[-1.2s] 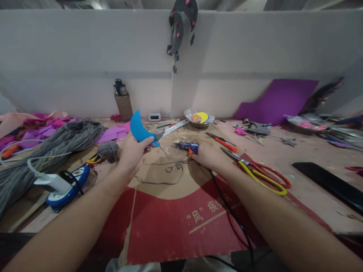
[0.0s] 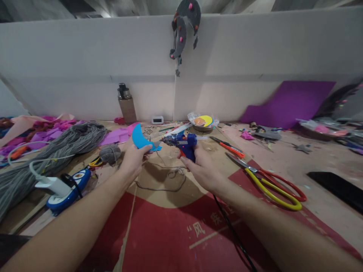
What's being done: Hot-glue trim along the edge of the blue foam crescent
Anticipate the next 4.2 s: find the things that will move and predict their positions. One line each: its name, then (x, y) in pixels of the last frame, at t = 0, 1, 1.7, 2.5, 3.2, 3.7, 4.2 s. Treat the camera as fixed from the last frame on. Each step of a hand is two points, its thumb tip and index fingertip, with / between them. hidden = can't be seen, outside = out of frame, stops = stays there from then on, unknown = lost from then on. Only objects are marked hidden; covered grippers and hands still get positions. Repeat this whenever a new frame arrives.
blue hot glue gun: (185, 142) (181, 148) (182, 148) (182, 148) (183, 148) (199, 144) (203, 153)
left hand: (154, 145)/(148, 146) (158, 146)/(153, 146) (158, 146)/(154, 145) (158, 145)/(153, 146) (153, 144)/(149, 144) (160, 146)/(155, 146) (162, 147)/(157, 146)
right hand: (183, 155)/(181, 145) (179, 161)/(178, 150) (179, 161)/(178, 148) (180, 161)/(178, 149) (180, 161)/(178, 150) (198, 152)/(203, 156) (164, 162)/(169, 149)

